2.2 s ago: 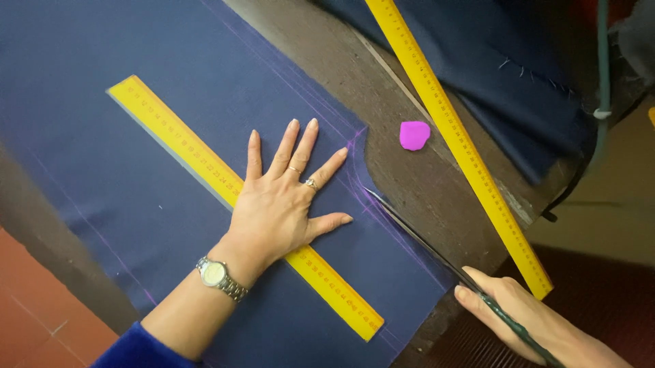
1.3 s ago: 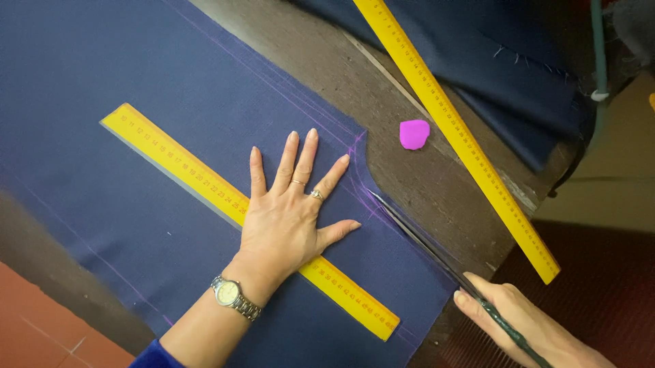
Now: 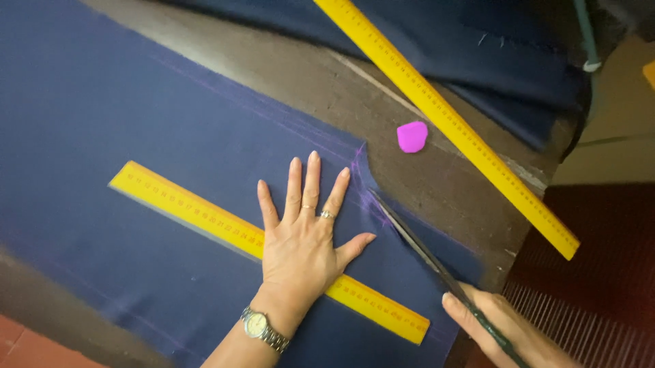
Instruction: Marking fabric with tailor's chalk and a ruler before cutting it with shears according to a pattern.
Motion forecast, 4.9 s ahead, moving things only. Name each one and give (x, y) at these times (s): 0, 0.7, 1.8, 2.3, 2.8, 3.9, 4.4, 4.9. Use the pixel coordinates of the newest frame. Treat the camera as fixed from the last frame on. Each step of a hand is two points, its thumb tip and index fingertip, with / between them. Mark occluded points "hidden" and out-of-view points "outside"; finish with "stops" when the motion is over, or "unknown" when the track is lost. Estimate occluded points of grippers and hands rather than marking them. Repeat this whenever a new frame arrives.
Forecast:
green-handled tailor's shears: (448, 280) (447, 295) (414, 298) (400, 287) (386, 285) (369, 293) (398, 306) (464, 229)
left hand: (375, 233)/(348, 166) (334, 239)/(355, 190) (327, 239)/(354, 198) (327, 237)/(353, 196) (327, 238)/(353, 195) (324, 234)/(349, 192) (326, 237)/(350, 196) (314, 236)/(334, 190)
right hand: (473, 350)/(448, 295) (437, 305)/(445, 334) (395, 360)/(403, 322) (387, 299)/(369, 314) (373, 292)/(353, 319) (354, 299)/(349, 301) (401, 328)/(380, 341) (459, 242)/(460, 264)

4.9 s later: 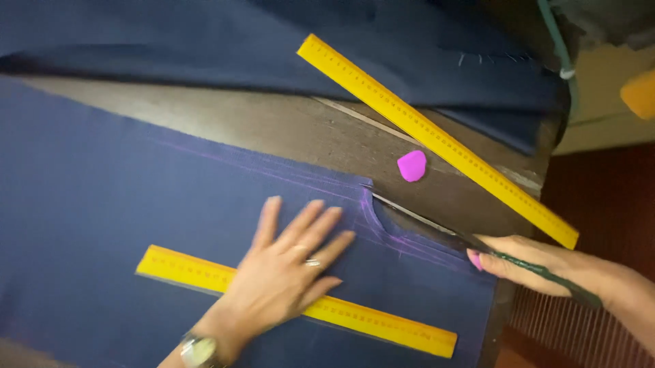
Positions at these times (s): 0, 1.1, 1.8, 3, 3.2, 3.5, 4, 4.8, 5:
green-handled tailor's shears: (473, 243) (469, 220) (469, 220) (454, 213) (449, 211) (431, 206) (430, 206) (403, 197) (403, 197)
left hand: (336, 280)/(348, 234) (228, 272)/(208, 226) stops
right hand: (471, 258)/(475, 277) (473, 235)/(481, 235) (469, 238)/(491, 246) (449, 231)/(464, 230) (448, 226)/(446, 205) (425, 219)/(428, 197) (424, 223)/(433, 216) (398, 210)/(426, 215) (400, 212)/(423, 218)

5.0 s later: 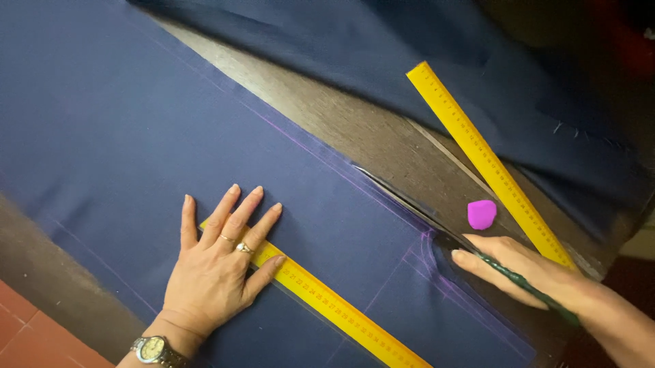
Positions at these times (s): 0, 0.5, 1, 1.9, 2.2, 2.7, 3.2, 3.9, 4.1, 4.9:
green-handled tailor's shears: (463, 241) (441, 228) (437, 228) (418, 213) (417, 214) (400, 201) (398, 201) (377, 185) (376, 184) (365, 185)
right hand: (455, 256)/(477, 269) (436, 241)/(445, 221) (429, 244)/(457, 255) (413, 228)/(425, 224) (407, 227)/(441, 238) (395, 217)/(420, 220) (393, 218)/(411, 213) (365, 197)/(384, 183) (363, 198)/(381, 186) (354, 196)/(377, 218)

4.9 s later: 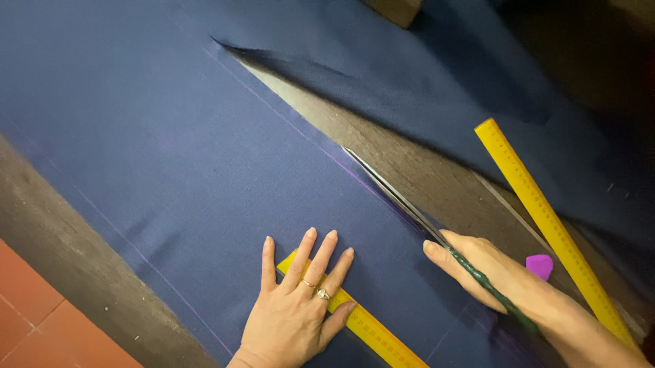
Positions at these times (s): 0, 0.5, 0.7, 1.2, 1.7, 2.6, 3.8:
green-handled tailor's shears: (435, 234) (431, 231) (426, 226) (426, 220) (541, 321) outside (426, 222)
thin navy fabric strip: (485, 246) (485, 246) (485, 246) (485, 246) (485, 246) (500, 244) outside
left hand: (357, 305)/(355, 251) (357, 305)/(355, 252) (357, 305)/(355, 252) (358, 303)/(355, 252) (380, 295)/(383, 255) (500, 284)/(504, 274) outside
right hand: (427, 245)/(446, 267) (421, 240)/(434, 256) (415, 234)/(434, 261) (418, 231)/(452, 251) (537, 359)/outside outside (403, 263)/(434, 236)

